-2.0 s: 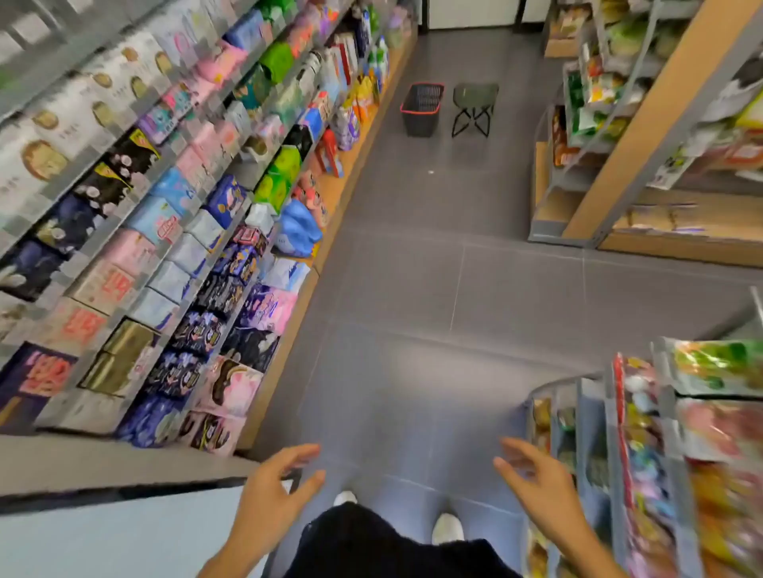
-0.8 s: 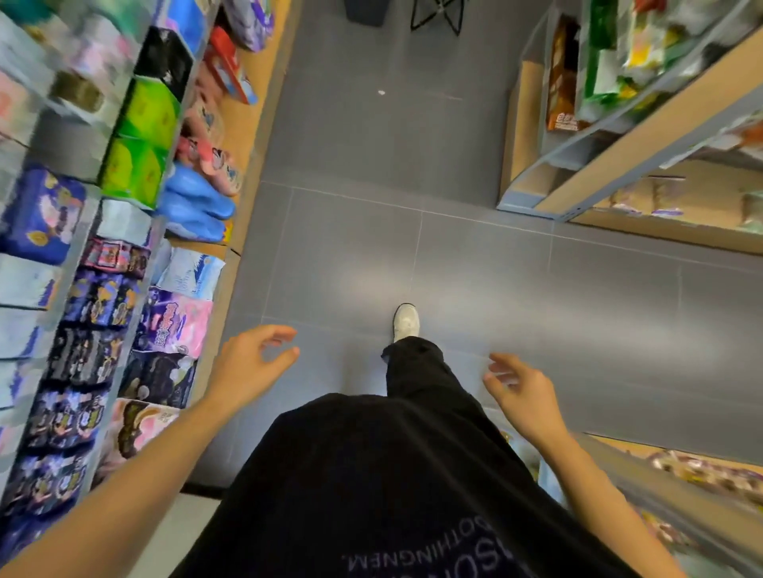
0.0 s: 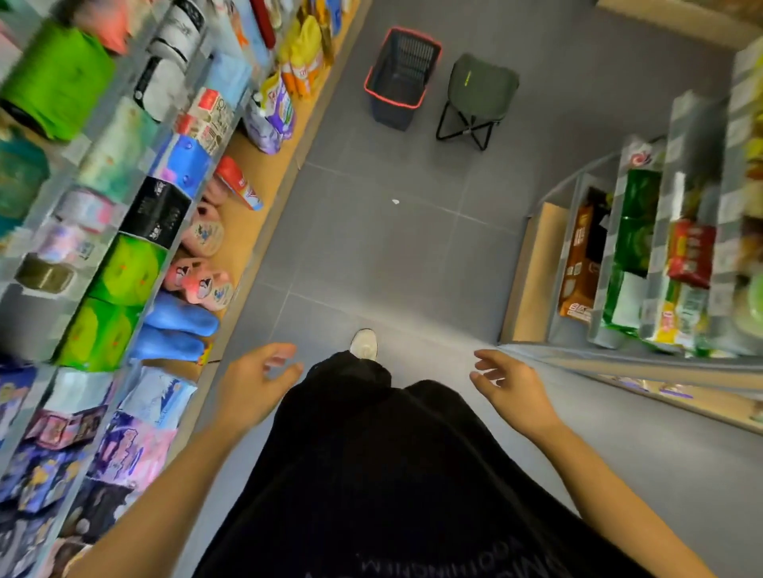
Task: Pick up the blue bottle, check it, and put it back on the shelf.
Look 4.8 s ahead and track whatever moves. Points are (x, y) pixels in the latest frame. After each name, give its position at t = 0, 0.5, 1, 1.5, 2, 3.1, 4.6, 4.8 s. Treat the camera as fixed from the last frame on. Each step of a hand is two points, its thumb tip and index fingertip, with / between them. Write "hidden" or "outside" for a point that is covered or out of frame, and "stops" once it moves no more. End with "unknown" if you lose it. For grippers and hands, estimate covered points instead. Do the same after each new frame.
small blue bottle with white cap: hidden (333, 3) (333, 3) (333, 3) (333, 3) (333, 7) outside (392, 1)
left hand: (297, 368)/(297, 353) (364, 151)/(366, 137) (387, 21)/(385, 16) outside outside (353, 13)/(348, 14) outside outside
right hand: (472, 374)/(475, 354) (522, 183)/(523, 176) outside outside outside outside outside outside

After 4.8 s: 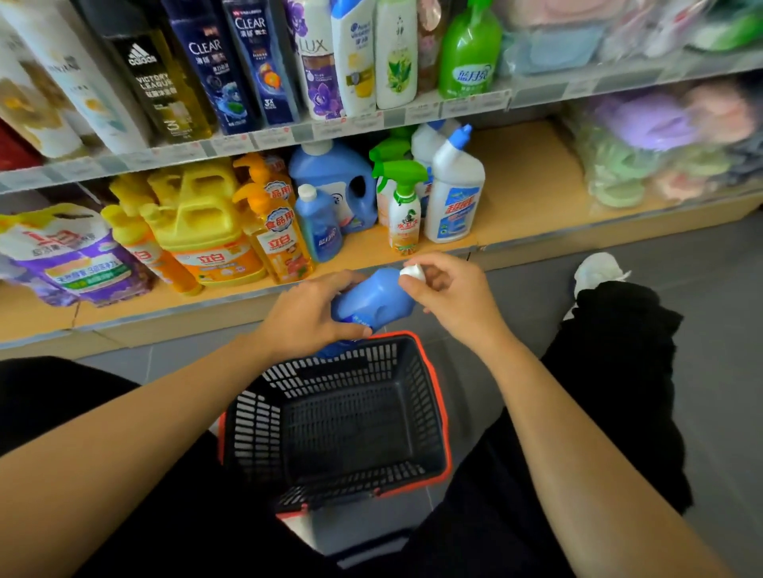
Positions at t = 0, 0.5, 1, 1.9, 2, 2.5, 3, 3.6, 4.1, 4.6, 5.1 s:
small blue bottle with white cap: (367, 305) (363, 355) (368, 416) (372, 385) (365, 370) (363, 335) (350, 302) (354, 306) (353, 294) (350, 264) (344, 245)
left hand: (373, 332)/(369, 284) (373, 368)/(368, 327) (374, 429)/(375, 379) (370, 380)/(376, 364) (364, 365)/(362, 354) (347, 339)/(331, 307) (314, 307)/(327, 285) (330, 297)/(343, 261) (314, 263)/(312, 251) (338, 347)/(341, 306) (306, 268)/(301, 245)
right hand: (403, 279)/(404, 268) (393, 303)/(386, 276) (406, 350)/(402, 352) (412, 330)/(414, 321) (396, 364)/(406, 342) (379, 396)/(373, 322) (350, 339)/(350, 281) (354, 301)/(338, 259) (355, 276)/(348, 246) (362, 224)/(361, 196) (392, 243)/(389, 232)

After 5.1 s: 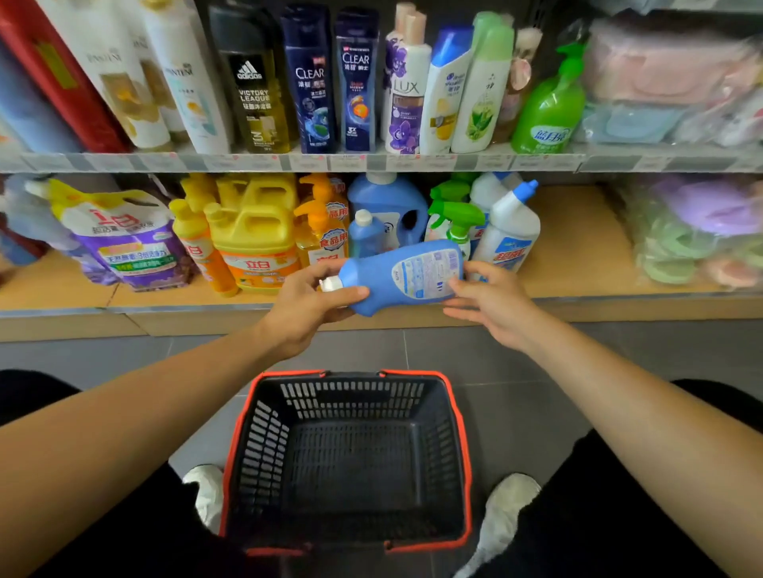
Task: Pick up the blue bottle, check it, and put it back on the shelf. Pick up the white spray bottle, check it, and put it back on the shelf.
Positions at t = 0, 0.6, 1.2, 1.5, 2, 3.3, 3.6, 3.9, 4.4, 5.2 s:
small blue bottle with white cap: (399, 277) (332, 337) (324, 357) stops
small blue bottle with white cap: (366, 235) (366, 235) (380, 259) (382, 267) (373, 283) (366, 312) (362, 324) (362, 355) (381, 338) (377, 328)
left hand: (364, 294)/(359, 270) (338, 337)/(332, 314) (327, 355)/(327, 326) (351, 311)/(346, 278) (370, 305)/(365, 285) (365, 333)/(362, 312) (364, 346)/(351, 322) (352, 368)/(361, 362) (379, 361)/(367, 311) (373, 360)/(355, 313)
right hand: (448, 283)/(446, 272) (371, 253)/(376, 213) (371, 254)/(383, 234) (375, 251)/(388, 233) (383, 250)/(388, 248) (398, 254)/(394, 247) (398, 260)/(391, 258) (403, 262)/(394, 264) (419, 257)/(416, 269) (438, 268)/(423, 273)

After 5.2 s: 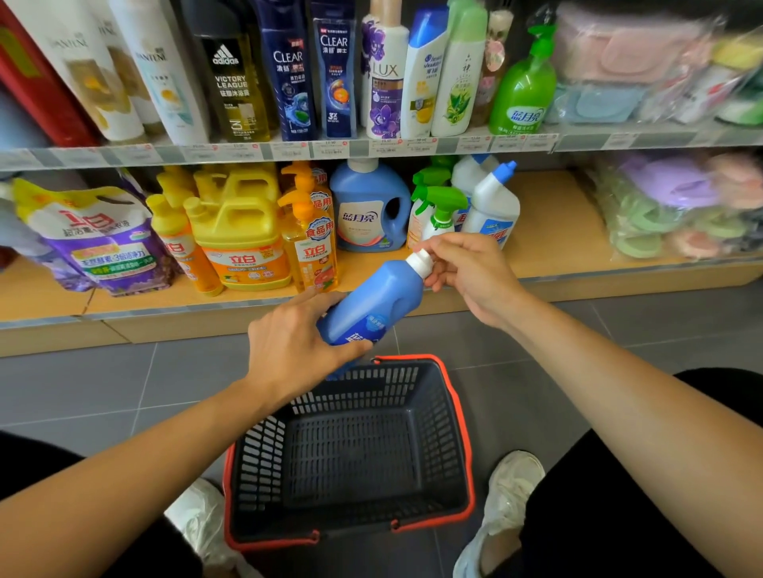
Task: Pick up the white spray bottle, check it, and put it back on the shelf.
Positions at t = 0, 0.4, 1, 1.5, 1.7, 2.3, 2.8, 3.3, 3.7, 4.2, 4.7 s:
small blue bottle with white cap: (372, 310) (354, 275) (367, 275) (374, 288) (373, 305) (373, 306) (384, 284) (374, 267) (354, 322) (361, 337) (361, 331)
white spray bottle with green trigger: (439, 223) (439, 223) (439, 223) (439, 223) (439, 223) (439, 223) (439, 223) (439, 223) (439, 223) (435, 234) (430, 236)
left hand: (371, 340)/(350, 296) (353, 290)/(352, 280) (348, 290)/(346, 250) (351, 290)/(341, 236) (358, 293)/(373, 254) (349, 286)/(347, 246) (363, 343)/(367, 317) (346, 286)/(329, 269) (365, 322)/(358, 297) (367, 341)/(367, 315) (377, 297)/(374, 263)
right hand: (428, 247)/(414, 252) (379, 305)/(373, 287) (374, 309)/(377, 248) (374, 303)/(376, 256) (371, 308)/(369, 262) (376, 294)/(375, 257) (397, 269)/(395, 241) (428, 265)/(425, 247) (436, 226)/(450, 181) (438, 233)/(443, 210) (443, 210)/(450, 198)

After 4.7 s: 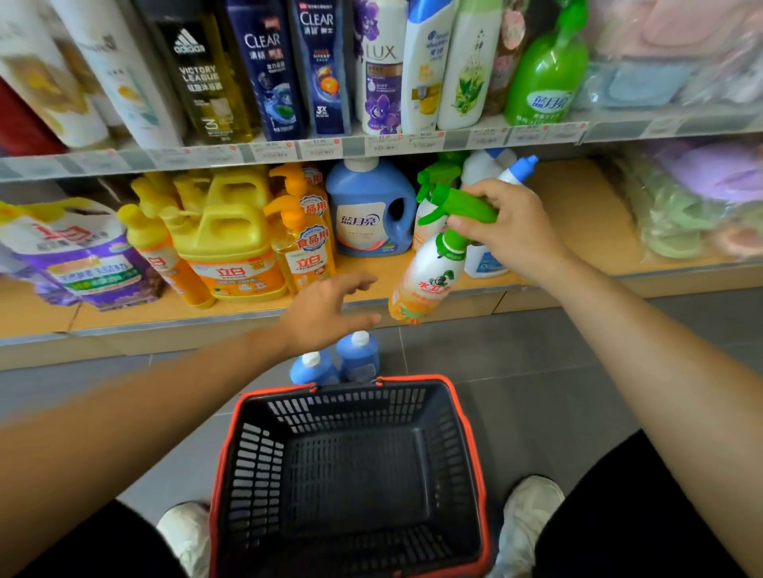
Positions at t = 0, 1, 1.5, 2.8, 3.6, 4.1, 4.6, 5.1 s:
white spray bottle with green trigger: (433, 266) (350, 362) (193, 492) (222, 424) (122, 551) (207, 483) (247, 456) (213, 569)
left hand: (376, 318)/(373, 278) (383, 350)/(376, 300) (336, 361)/(333, 310) (335, 343)/(349, 302) (263, 232)/(309, 235) (257, 235)/(295, 258) (244, 243)/(257, 226) (311, 309)/(319, 271)
right hand: (451, 219)/(460, 203) (397, 240)/(396, 248) (337, 201)/(331, 224) (345, 348)/(337, 299) (290, 392)/(302, 321) (322, 364)/(320, 311) (346, 374)/(341, 306) (347, 328)/(338, 278)

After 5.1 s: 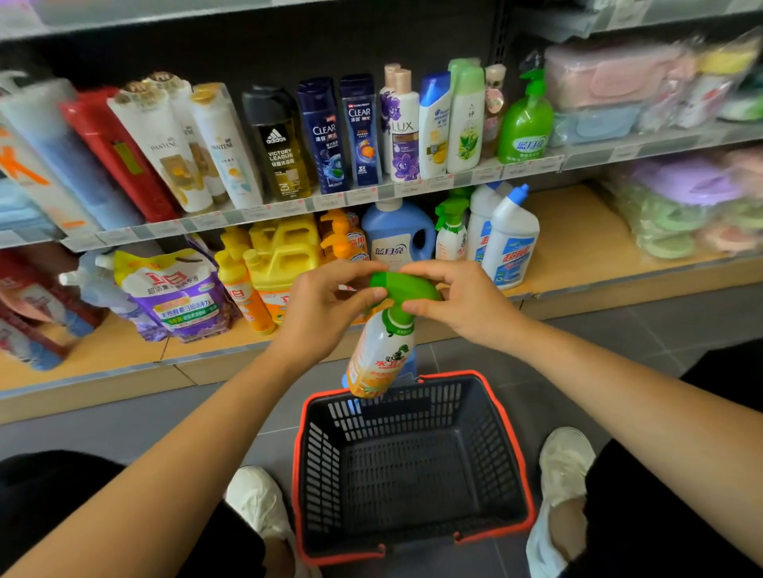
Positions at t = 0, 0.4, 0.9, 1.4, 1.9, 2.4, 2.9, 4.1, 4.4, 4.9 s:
white spray bottle with green trigger: (385, 342) (414, 337) (408, 351) (413, 342) (417, 309) (402, 293) (409, 303) (411, 310) (423, 288) (446, 269)
left hand: (379, 291)/(382, 267) (381, 293)/(388, 284) (378, 300)/(383, 280) (385, 326)/(388, 307) (403, 375)/(391, 328) (390, 311)/(365, 258) (392, 286)/(397, 263) (379, 289)/(368, 262) (400, 357)/(392, 329) (397, 323)/(392, 306)
right hand: (402, 305)/(393, 272) (405, 306)/(392, 276) (413, 303)/(399, 275) (425, 283)/(416, 259) (462, 242)/(458, 226) (434, 303)/(428, 247) (413, 340)/(407, 271) (404, 322)/(402, 274) (420, 292)/(422, 262) (460, 263)/(470, 248)

